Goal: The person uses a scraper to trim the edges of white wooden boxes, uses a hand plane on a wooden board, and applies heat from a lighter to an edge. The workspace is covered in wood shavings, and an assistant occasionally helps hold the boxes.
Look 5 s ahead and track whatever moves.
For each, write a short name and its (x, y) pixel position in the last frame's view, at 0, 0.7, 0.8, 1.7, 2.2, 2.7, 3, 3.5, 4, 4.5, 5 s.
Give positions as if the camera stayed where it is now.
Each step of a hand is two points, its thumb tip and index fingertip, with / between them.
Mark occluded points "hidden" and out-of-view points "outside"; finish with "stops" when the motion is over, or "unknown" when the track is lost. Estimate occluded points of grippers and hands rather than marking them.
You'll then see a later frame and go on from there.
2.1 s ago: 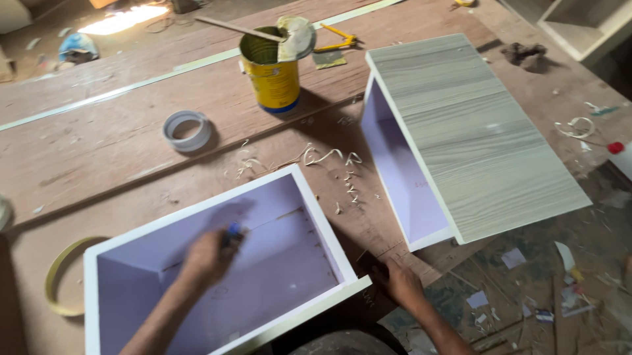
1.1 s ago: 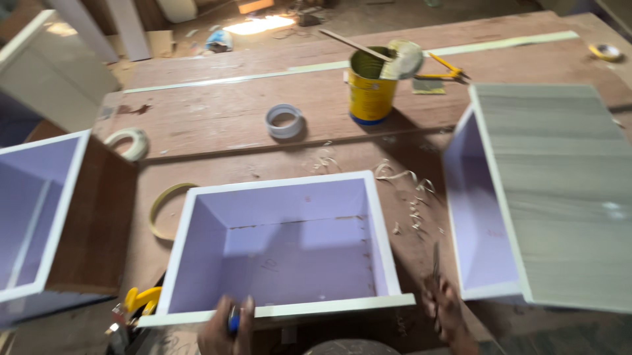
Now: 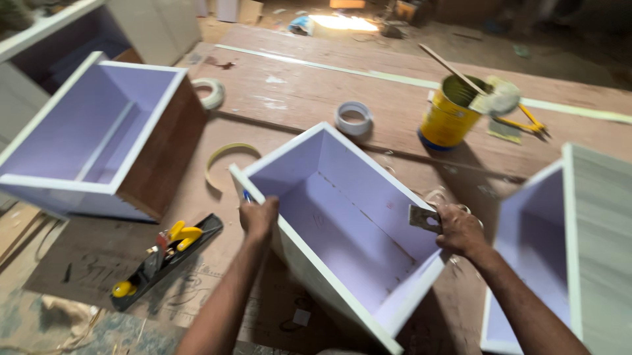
white drawer box with lavender interior marked 10: (341, 237) (323, 235) (317, 230) (300, 180) (300, 178) (301, 181) (294, 177) (287, 178) (288, 180) (280, 175) (277, 174)
flat metal scraper blade: (429, 219) (387, 298) (373, 287) (348, 256) (355, 245) (357, 245) (353, 259) (347, 248) (372, 264) (364, 254) (370, 261)
blue lighter: (247, 197) (267, 151) (265, 150) (265, 140) (267, 140) (266, 140) (268, 142) stops
left hand: (273, 202)/(269, 211) (280, 167)/(268, 162) (279, 166)/(267, 161) (272, 154)/(268, 148) stops
right hand: (440, 238)/(439, 216) (378, 324)/(406, 305) (365, 308)/(397, 287) (341, 272)/(357, 247) (347, 267)/(363, 240) (344, 260)/(367, 241) (342, 268)/(364, 245) (331, 258)/(360, 251) (369, 267)/(370, 289) (360, 261)/(369, 265) (363, 270)/(375, 270)

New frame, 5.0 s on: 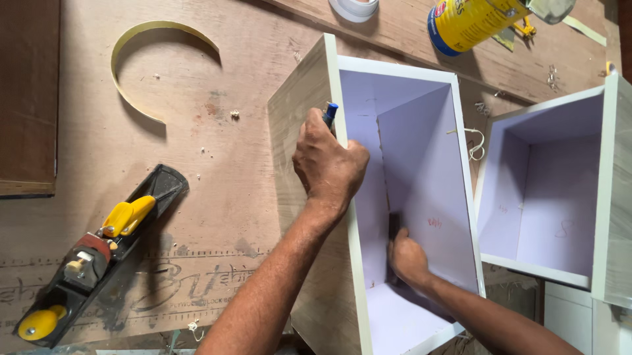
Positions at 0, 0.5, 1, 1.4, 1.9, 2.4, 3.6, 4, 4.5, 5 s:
white drawer box with lavender interior marked 10: (385, 202) (381, 200) (385, 207) (384, 200) (389, 205) (387, 206) (406, 187) (412, 171) (398, 164) (398, 144)
flat metal scraper blade: (396, 229) (397, 218) (396, 219) (395, 200) (396, 215) (388, 170) (397, 192) (372, 211) (373, 210) (374, 204)
blue lighter: (330, 114) (330, 111) (328, 120) (331, 107) (333, 111) (331, 107) (333, 129) (366, 63) (364, 35) (363, 36)
left hand: (340, 143)/(332, 131) (338, 144)/(329, 130) (341, 140)/(323, 120) (340, 142)/(327, 126) (344, 143)/(333, 128) (342, 142)/(329, 128) (347, 135)/(332, 119) (371, 80)/(357, 38) (361, 66)/(347, 34) (337, 51)/(345, 38)
right hand: (392, 241)/(402, 238) (394, 234)/(399, 223) (396, 236)/(403, 221) (392, 216)/(394, 207) (392, 228)/(399, 218) (385, 191)/(390, 182) (391, 179)/(395, 176) (375, 208)/(388, 201) (374, 228)/(383, 206) (379, 223)/(386, 197)

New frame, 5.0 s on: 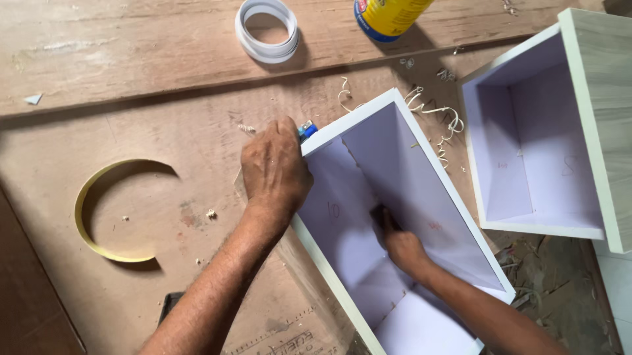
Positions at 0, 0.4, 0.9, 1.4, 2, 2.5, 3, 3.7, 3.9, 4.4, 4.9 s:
white drawer box with lavender interior marked 10: (380, 225) (386, 222) (384, 226) (388, 226) (384, 224) (379, 220) (391, 217) (391, 218) (391, 216) (388, 215) (393, 215)
flat metal scraper blade: (382, 222) (388, 216) (362, 185) (363, 183) (373, 207) (367, 198) (373, 192) (362, 183) (358, 176) (356, 174) (362, 177)
blue lighter: (307, 131) (312, 131) (310, 132) (311, 130) (309, 132) (309, 131) (317, 134) (316, 134) (313, 136) (317, 130) (319, 135)
right hand: (393, 237)/(391, 210) (387, 223)/(378, 196) (378, 207)/(373, 184) (368, 200)/(368, 174) (386, 231)/(378, 208) (388, 228)/(364, 198) (380, 212)/(357, 176) (371, 198)/(350, 166) (370, 196)/(350, 163) (365, 200)/(347, 165) (367, 195)/(350, 162)

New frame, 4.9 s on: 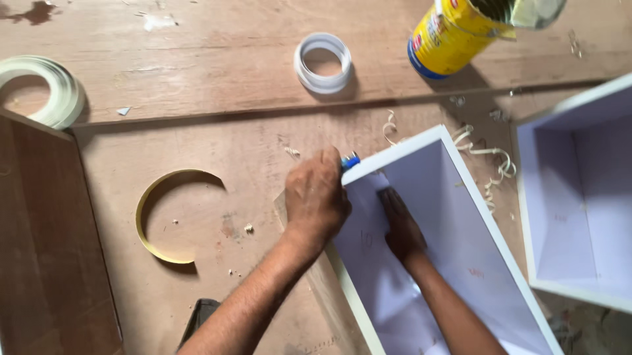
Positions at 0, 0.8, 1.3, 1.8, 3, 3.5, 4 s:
white drawer box with lavender interior marked 10: (417, 251) (417, 255) (408, 258) (402, 254) (443, 264) (454, 271) (453, 276)
flat metal scraper blade: (390, 202) (379, 184) (398, 240) (404, 217) (387, 177) (375, 206) (350, 194)
blue lighter: (350, 162) (347, 157) (343, 154) (349, 156) (355, 158) (357, 148) (354, 152)
left hand: (330, 179)/(331, 168) (329, 179)/(332, 170) (325, 173)/(328, 169) (324, 176)/(330, 168) (338, 175)/(342, 167) (348, 174)/(347, 165) (351, 178)/(349, 167)
right hand: (393, 220)/(379, 185) (387, 211)/(373, 181) (395, 256)/(397, 233) (412, 237)/(406, 212) (392, 187)/(385, 166) (370, 212)/(378, 187) (359, 187)/(365, 180)

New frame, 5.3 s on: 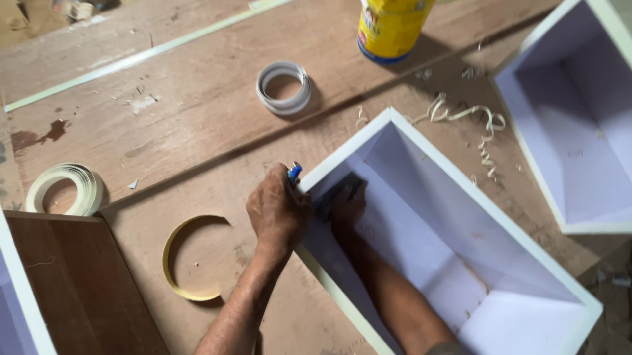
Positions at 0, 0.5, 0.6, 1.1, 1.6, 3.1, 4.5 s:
white drawer box with lavender interior marked 10: (430, 247) (430, 249) (432, 246) (421, 244) (415, 246) (410, 255) (480, 313)
flat metal scraper blade: (339, 197) (348, 186) (350, 182) (356, 215) (369, 178) (403, 211) (578, 283)
blue lighter: (293, 175) (295, 174) (296, 171) (295, 171) (294, 169) (296, 169) outside
left hand: (300, 192)/(290, 183) (303, 195)/(291, 183) (304, 194)/(291, 183) (300, 191)/(288, 182) (301, 193)/(288, 182) (291, 188)/(287, 180) outside
right hand: (349, 185)/(368, 179) (356, 176)/(367, 181) (360, 175)/(367, 179) (344, 213)/(365, 195) (381, 198)/(375, 181) (421, 222)/(417, 218) (576, 299)/(569, 288)

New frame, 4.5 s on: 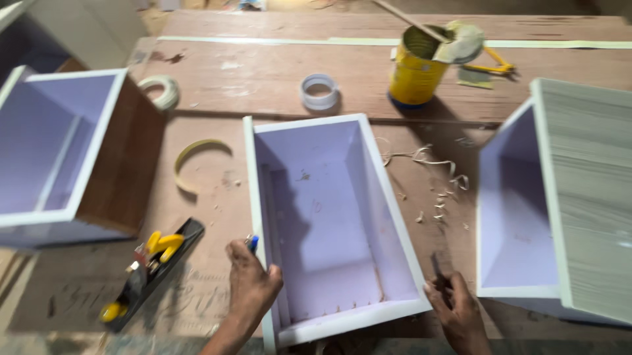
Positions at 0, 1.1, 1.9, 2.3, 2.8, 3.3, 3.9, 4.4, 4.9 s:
white drawer box with lavender interior marked 10: (331, 227) (308, 229) (293, 224) (302, 226) (293, 228) (289, 225) (282, 225) stops
flat metal scraper blade: (440, 276) (347, 250) (299, 204) (291, 208) (291, 201) (281, 216) (293, 205) (268, 234) (257, 247)
blue lighter: (252, 244) (238, 198) (149, 290) (169, 288) (169, 284) (166, 281) (167, 281) (166, 279) (172, 279)
left hand: (271, 267)/(250, 245) (236, 213)/(227, 202) (183, 261)/(144, 279) (203, 270)/(162, 293) (196, 280)/(159, 291) (196, 283)/(161, 290) (194, 282)/(159, 289) (195, 277)/(159, 283) (196, 272)/(157, 285)
right hand: (428, 282)/(436, 282) (367, 269)/(344, 238) (315, 200)/(293, 200) (307, 205)/(288, 207) (296, 208)/(280, 211) (289, 222)/(273, 230) (289, 223)/(277, 226) (279, 244)/(269, 244) (250, 257)/(229, 262)

